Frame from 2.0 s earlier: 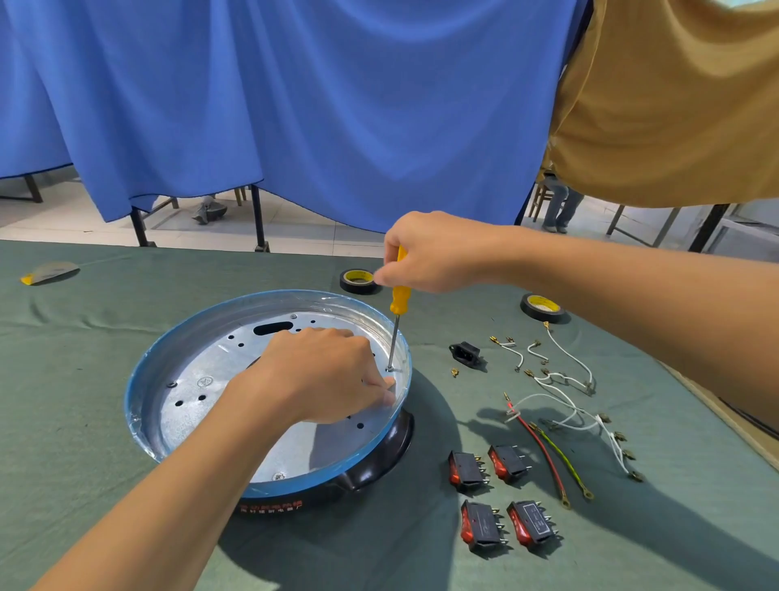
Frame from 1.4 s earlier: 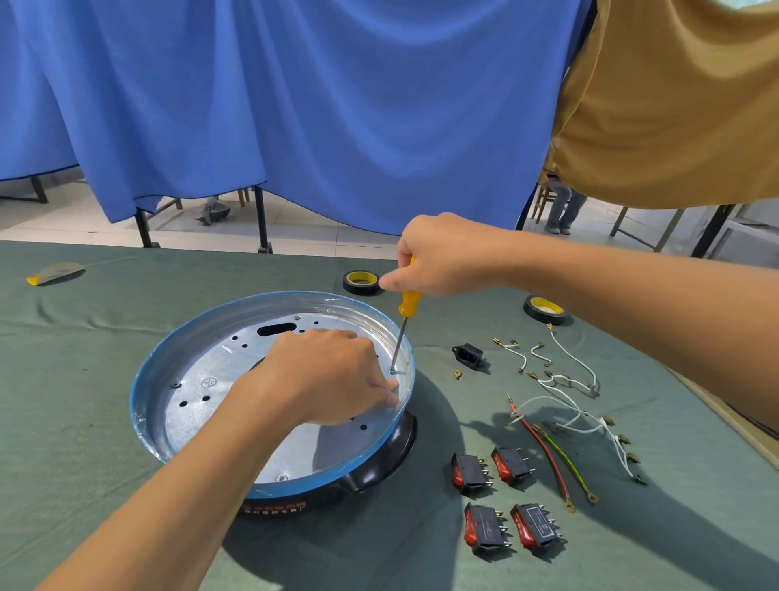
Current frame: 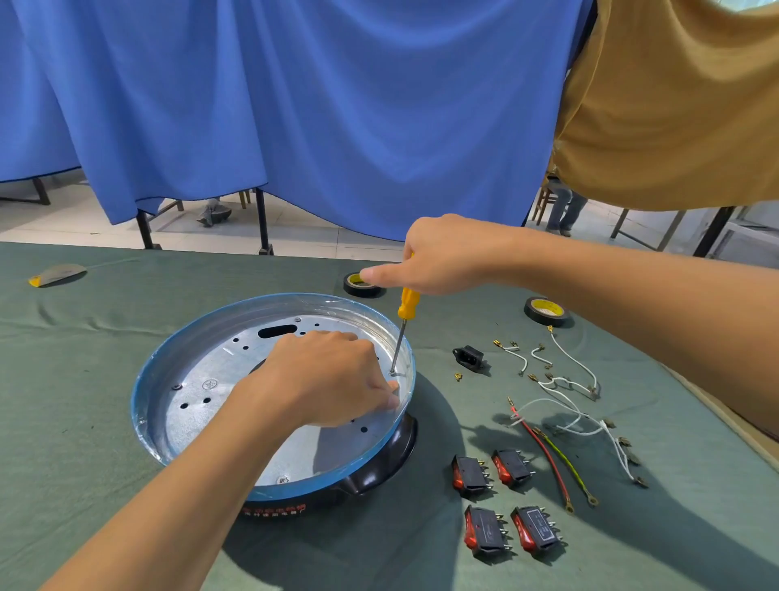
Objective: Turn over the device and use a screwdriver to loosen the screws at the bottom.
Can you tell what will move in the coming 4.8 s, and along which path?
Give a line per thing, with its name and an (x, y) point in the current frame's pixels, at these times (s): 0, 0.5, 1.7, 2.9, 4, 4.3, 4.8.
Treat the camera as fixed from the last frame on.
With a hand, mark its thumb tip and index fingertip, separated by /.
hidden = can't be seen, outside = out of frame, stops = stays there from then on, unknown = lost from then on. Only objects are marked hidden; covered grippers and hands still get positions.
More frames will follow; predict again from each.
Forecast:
yellow-handled screwdriver: (407, 310) (406, 311) (406, 311) (407, 281) (378, 348) (382, 332) (437, 299)
long metal screw: (393, 373) (393, 373) (393, 373) (393, 373) hidden hidden (434, 338)
left hand: (407, 378)/(361, 390) (406, 381)/(364, 387) (405, 381)/(356, 394) (404, 383)/(365, 387) (402, 393)/(382, 386) (404, 390)/(384, 382) (404, 387)/(390, 379)
right hand: (365, 272)/(423, 282) (378, 294)/(399, 292) (379, 293)/(401, 291) (378, 270)/(416, 260) (384, 375)/(398, 359) (386, 370)/(402, 347) (435, 333)/(445, 321)

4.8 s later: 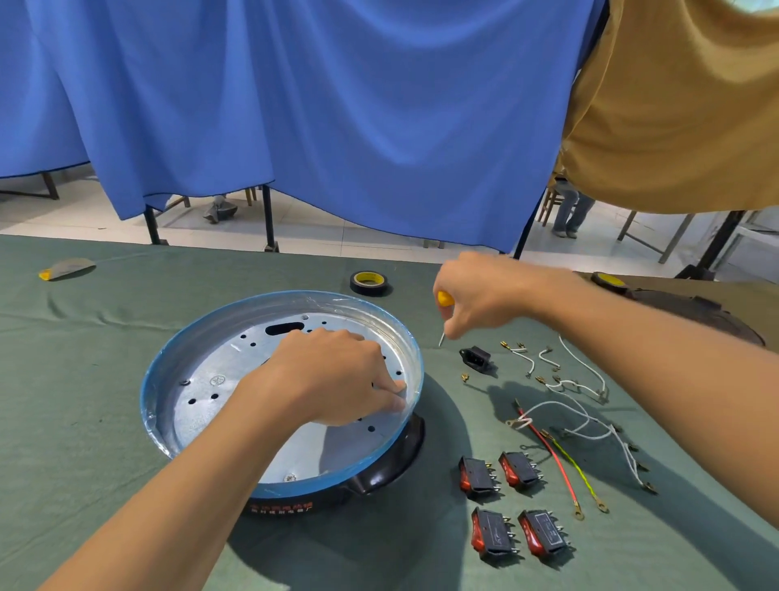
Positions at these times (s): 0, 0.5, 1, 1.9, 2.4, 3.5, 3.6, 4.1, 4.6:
yellow-handled screwdriver: (446, 299) (445, 365) (509, 393) (450, 381) (412, 315) (421, 359) (420, 361) (377, 367) (451, 383)
round blue-rimmed appliance base: (281, 394) (281, 394) (280, 392) (225, 380) (230, 387) (231, 387) (232, 387) (232, 388) (275, 369)
long metal screw: (442, 338) (432, 375) (431, 379) (428, 386) stops
left hand: (412, 386)/(397, 378) (414, 388)/(396, 380) (406, 397)/(403, 375) (359, 365)/(328, 369) (352, 376)/(337, 364) (371, 360)/(322, 365) (369, 359)/(320, 365) (331, 362)/(313, 368) (358, 370)/(336, 366)
right hand: (443, 333)/(452, 321) (439, 372)/(462, 368) (387, 333)/(417, 373) (373, 346)/(374, 343) (389, 343)/(388, 355) (421, 378)/(415, 383) (421, 385)/(418, 387) (335, 392)/(372, 392) (395, 359)/(400, 355)

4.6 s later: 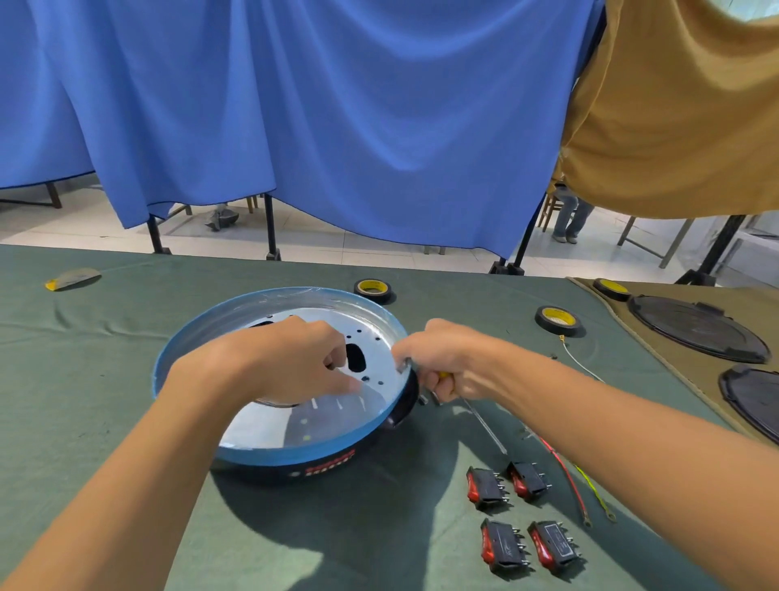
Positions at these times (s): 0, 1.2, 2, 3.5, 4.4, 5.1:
yellow-handled screwdriver: (458, 392) (407, 348) (392, 331) (406, 309) (409, 314) (411, 315)
round blue-rimmed appliance base: (282, 379) (273, 414) stops
left hand: (365, 379)/(342, 375) (362, 424)/(384, 360) (374, 420)/(389, 368) (379, 423)/(389, 370) (389, 417)/(387, 372) (401, 411)/(378, 384)
right hand: (402, 368)/(406, 364) (413, 369)/(420, 369) (406, 348)/(401, 347) (390, 271)/(395, 269) (395, 273)/(407, 276) (391, 274)/(411, 285)

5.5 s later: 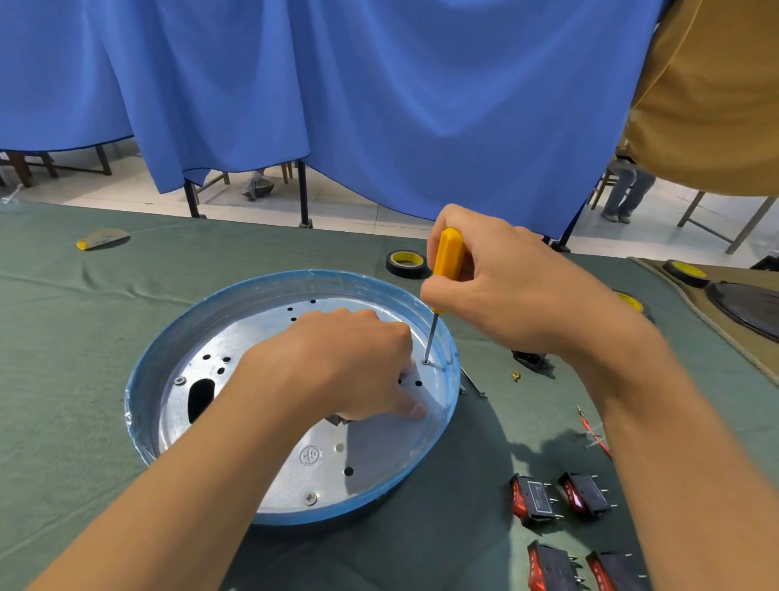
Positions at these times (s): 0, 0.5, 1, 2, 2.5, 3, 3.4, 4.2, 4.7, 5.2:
right hand: (418, 282)/(432, 271) (431, 256)/(449, 236) (412, 232)/(448, 237) (414, 249)/(443, 245) (433, 245)/(460, 259) (429, 252)/(447, 232) (437, 249)/(449, 253) (432, 239)/(460, 247) (446, 246)/(461, 246) (431, 234)/(464, 250)

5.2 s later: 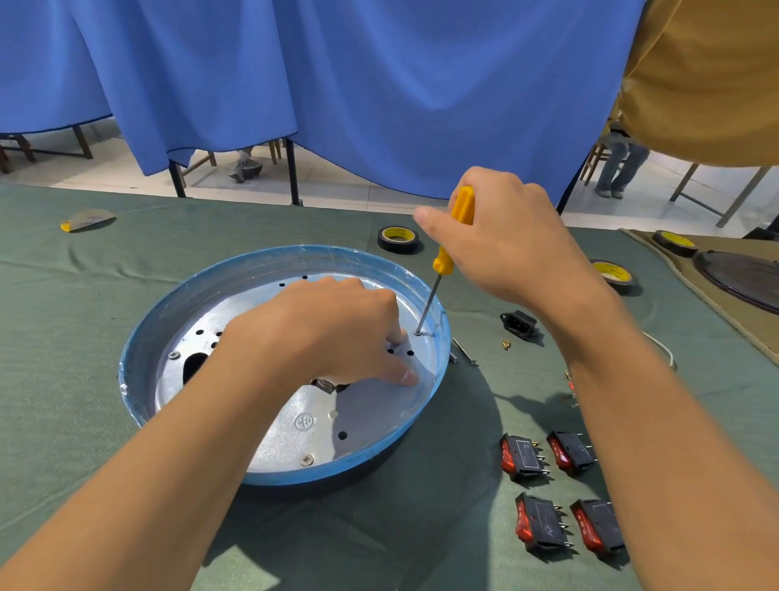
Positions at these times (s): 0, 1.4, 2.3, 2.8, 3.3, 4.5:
right hand: (420, 203)/(453, 219) (430, 208)/(448, 212) (422, 221)/(439, 220) (412, 206)/(450, 218) (425, 227)/(441, 214) (410, 209)/(444, 222)

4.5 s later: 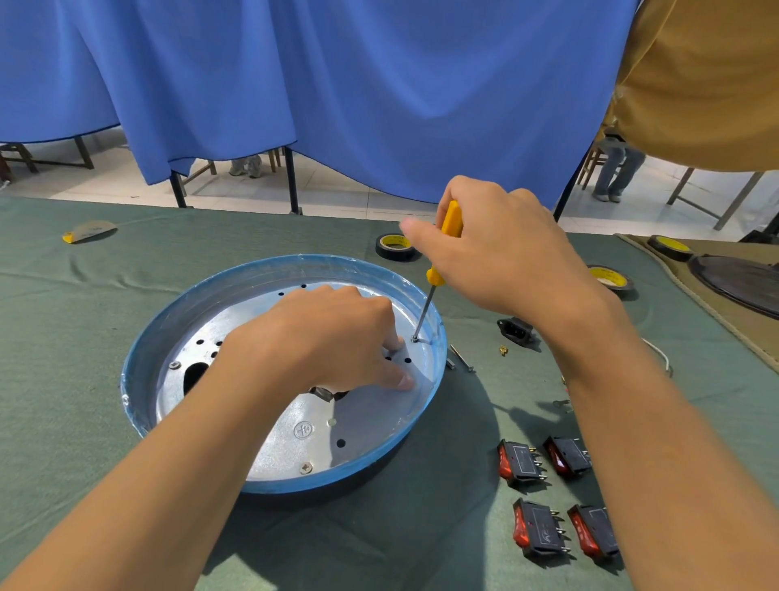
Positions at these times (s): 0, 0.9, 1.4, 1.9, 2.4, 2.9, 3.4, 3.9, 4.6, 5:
right hand: (405, 220)/(438, 231) (415, 212)/(450, 237) (427, 236)/(439, 227) (409, 229)/(441, 229) (413, 224)/(440, 219) (435, 220)/(431, 193) (437, 223)/(430, 203) (434, 233)/(448, 217) (427, 223)/(447, 225) (430, 227)/(448, 213)

